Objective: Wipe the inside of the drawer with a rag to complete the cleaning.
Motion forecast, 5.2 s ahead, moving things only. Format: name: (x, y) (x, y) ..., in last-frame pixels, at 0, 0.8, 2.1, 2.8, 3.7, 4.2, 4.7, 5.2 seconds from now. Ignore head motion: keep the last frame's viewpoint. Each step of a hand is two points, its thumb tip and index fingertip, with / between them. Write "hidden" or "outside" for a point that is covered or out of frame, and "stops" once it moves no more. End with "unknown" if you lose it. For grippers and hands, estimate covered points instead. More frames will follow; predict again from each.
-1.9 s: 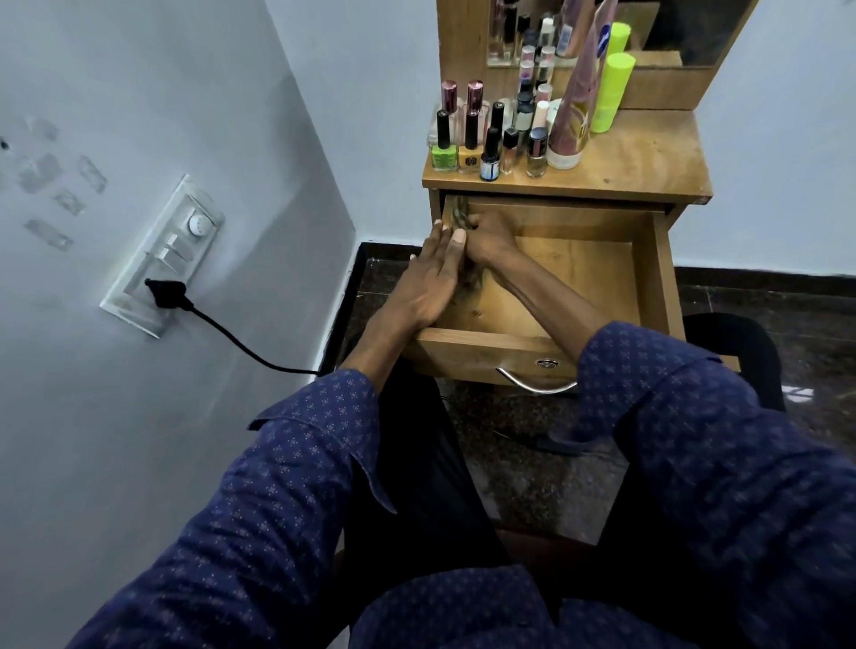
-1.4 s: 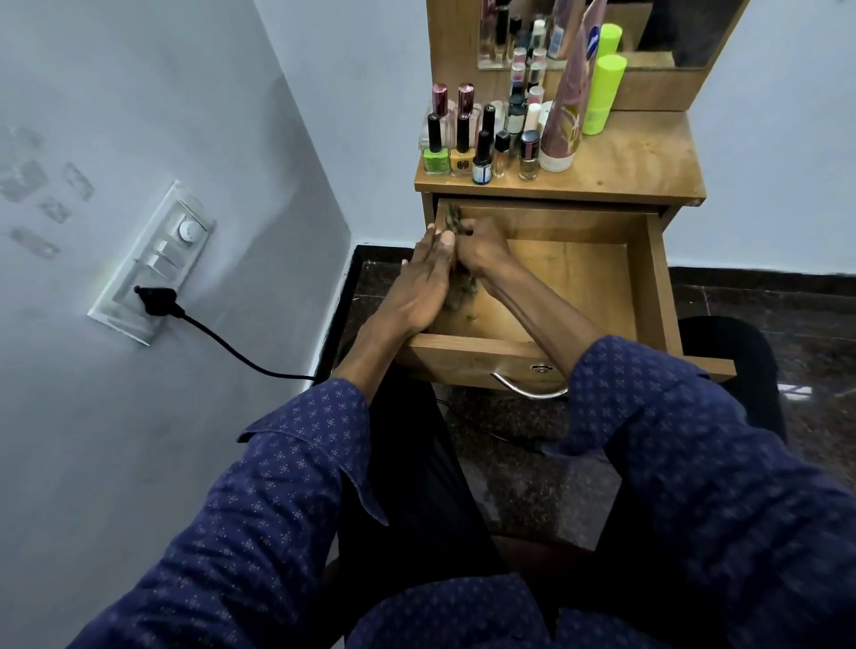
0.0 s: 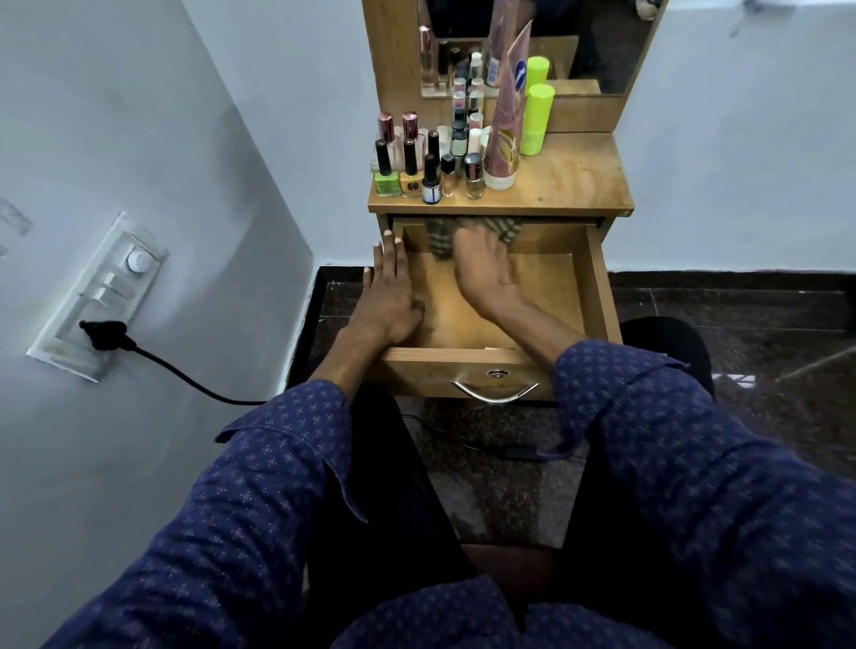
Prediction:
green striped rag: (471, 231) (511, 246) (417, 255) (416, 253) (521, 258) (521, 261) (538, 241) (495, 239)
left hand: (418, 306)/(397, 240) (437, 319)/(397, 243) (439, 318)/(396, 240) (433, 312)/(395, 242) (433, 327)/(395, 242) stops
right hand: (476, 243)/(462, 226) (525, 245)/(529, 247) (422, 260)/(415, 262) (412, 253)/(412, 267) (533, 233)/(524, 252) (538, 247)/(533, 251) (509, 264)/(535, 227) (498, 257)/(503, 258)

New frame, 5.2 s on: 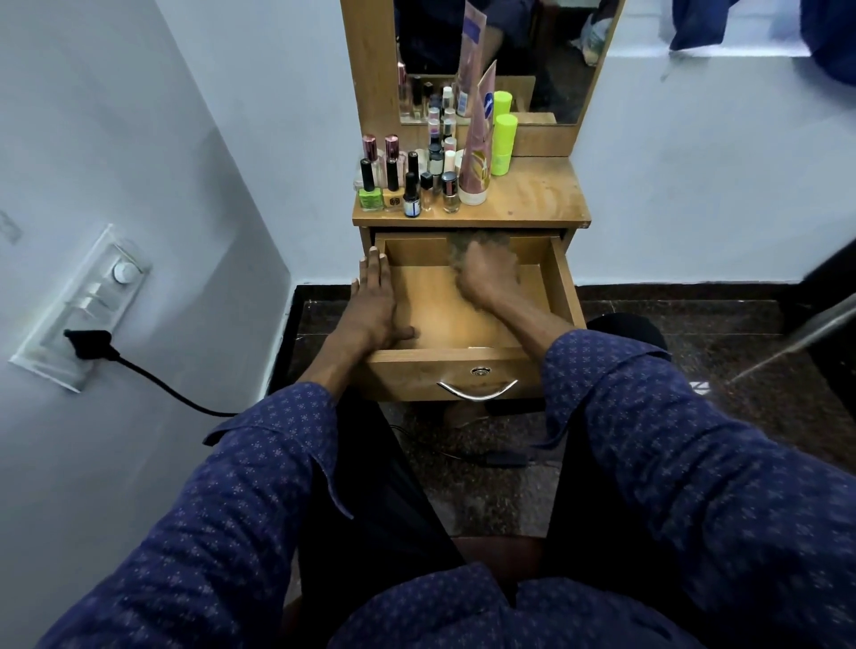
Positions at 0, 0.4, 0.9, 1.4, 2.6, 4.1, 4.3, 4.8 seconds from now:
green striped rag: (471, 249) (496, 269) (401, 262) (515, 246) (565, 231) (572, 319) (567, 331) (561, 252)
left hand: (416, 333)/(378, 255) (417, 335)/(379, 256) (417, 334)/(379, 256) (452, 298)/(418, 249) (490, 319)/(455, 272) stops
right hand: (475, 266)/(479, 267) (509, 246)/(500, 259) (402, 250)/(394, 250) (532, 242)/(521, 235) (578, 244)/(588, 227) (570, 329)/(590, 323) (583, 320)/(581, 313) (564, 274)/(565, 272)

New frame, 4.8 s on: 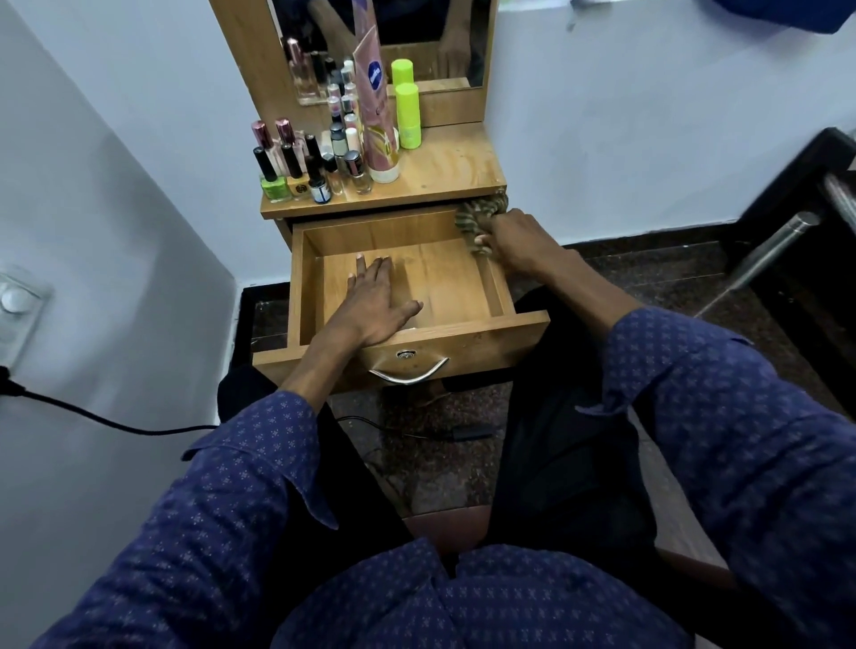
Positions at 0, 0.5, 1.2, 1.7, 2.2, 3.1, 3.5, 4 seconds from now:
green striped rag: (477, 221) (488, 270) (423, 255) (375, 286) (379, 313) (389, 314) (393, 314) (394, 253)
left hand: (416, 299)/(384, 256) (417, 305)/(386, 259) (364, 290)/(328, 246) (358, 288)/(332, 250) (351, 277)/(329, 249) (361, 264)/(340, 236) (367, 266)/(348, 235) (367, 271)/(343, 243)
right hand: (483, 243)/(485, 241) (497, 304)/(490, 281) (437, 280)/(444, 264) (393, 303)/(374, 302) (388, 331)/(377, 316) (381, 323)/(382, 323) (412, 319)/(393, 320) (379, 290)/(361, 258)

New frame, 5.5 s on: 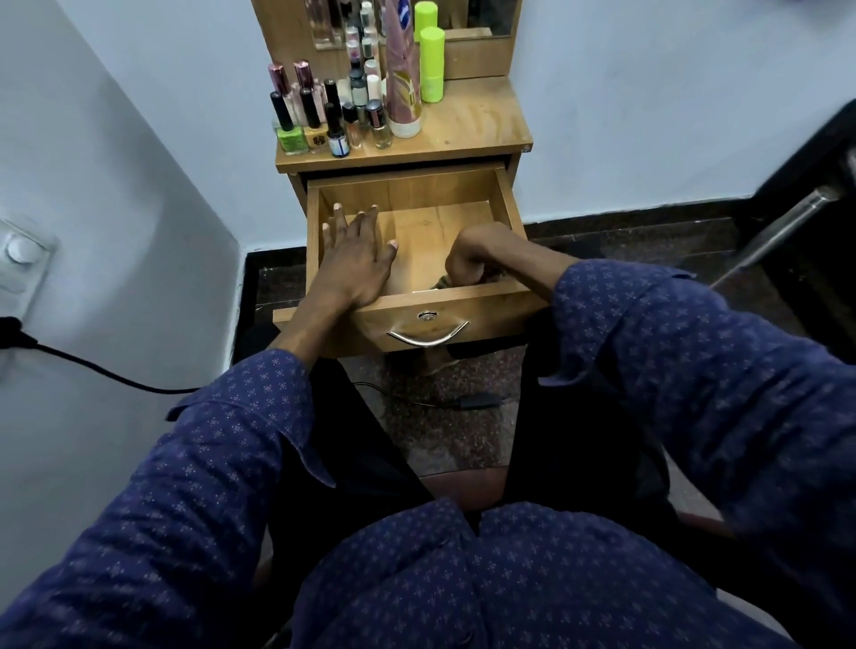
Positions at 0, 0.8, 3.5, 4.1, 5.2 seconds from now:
green striped rag: (445, 282) (446, 285) (483, 192) (484, 192) (493, 268)
left hand: (392, 240)/(370, 208) (386, 238)/(367, 208) (388, 244)/(370, 209) (389, 248)/(374, 212) (383, 263)/(370, 220)
right hand: (472, 274)/(480, 282) (467, 277)/(478, 283) (493, 244)/(502, 236) (500, 255)/(505, 232) (526, 254)/(530, 248)

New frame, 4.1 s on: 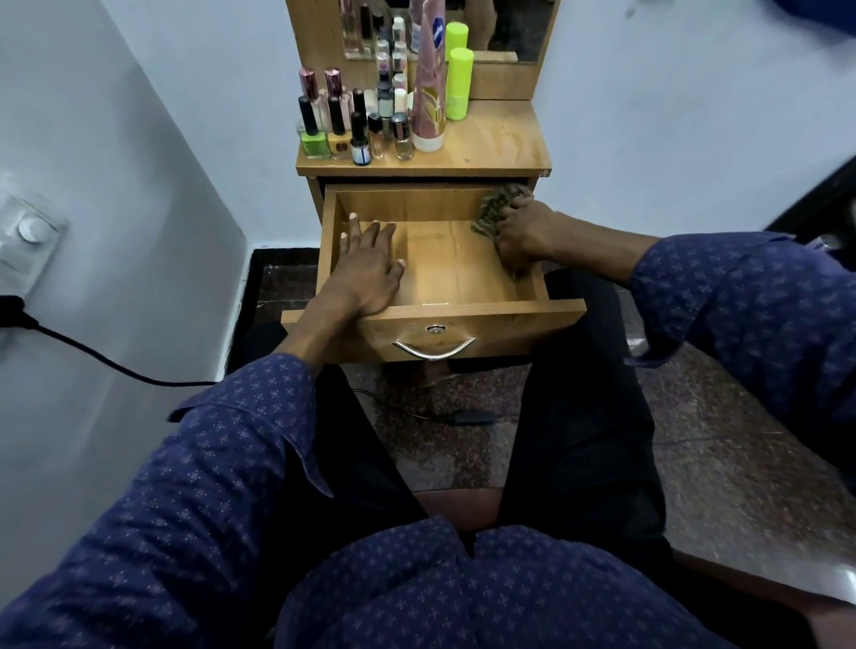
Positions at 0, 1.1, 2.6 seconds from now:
green striped rag: (499, 211) (501, 287) hidden
right hand: (510, 274)/(516, 252) (536, 276)/(540, 270) (514, 293)/(515, 299)

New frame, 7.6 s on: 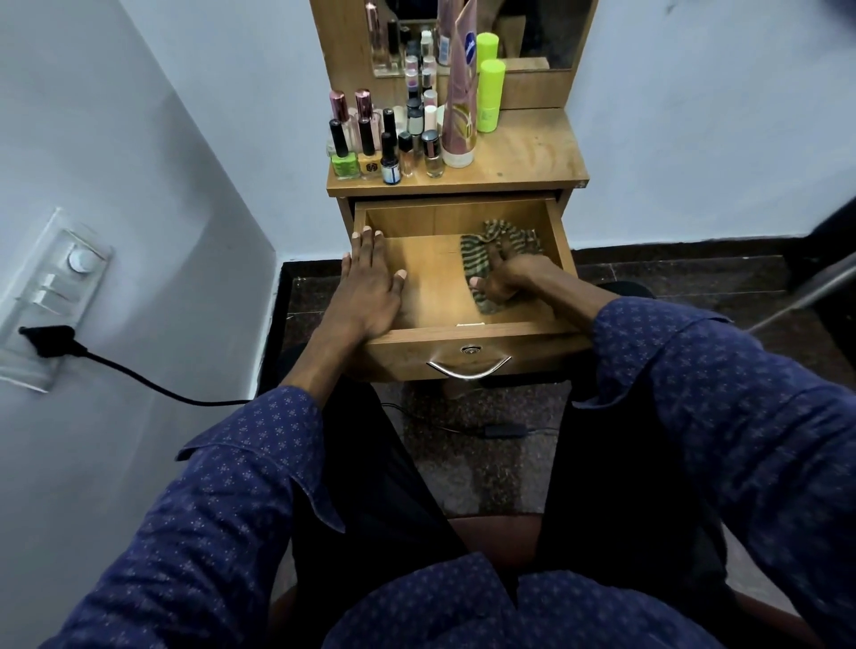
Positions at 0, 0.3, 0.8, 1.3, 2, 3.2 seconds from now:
green striped rag: (495, 257) (509, 275) (425, 319) (407, 304) (427, 263) (448, 254)
left hand: (401, 269)/(375, 232) (399, 271)/(374, 234) (397, 269)/(373, 233) (385, 282)/(370, 232) stops
right hand: (498, 285)/(505, 265) (473, 302)/(494, 297) (440, 314)/(451, 312) (415, 314)/(407, 323) (442, 283)/(415, 270) (428, 252)/(434, 251)

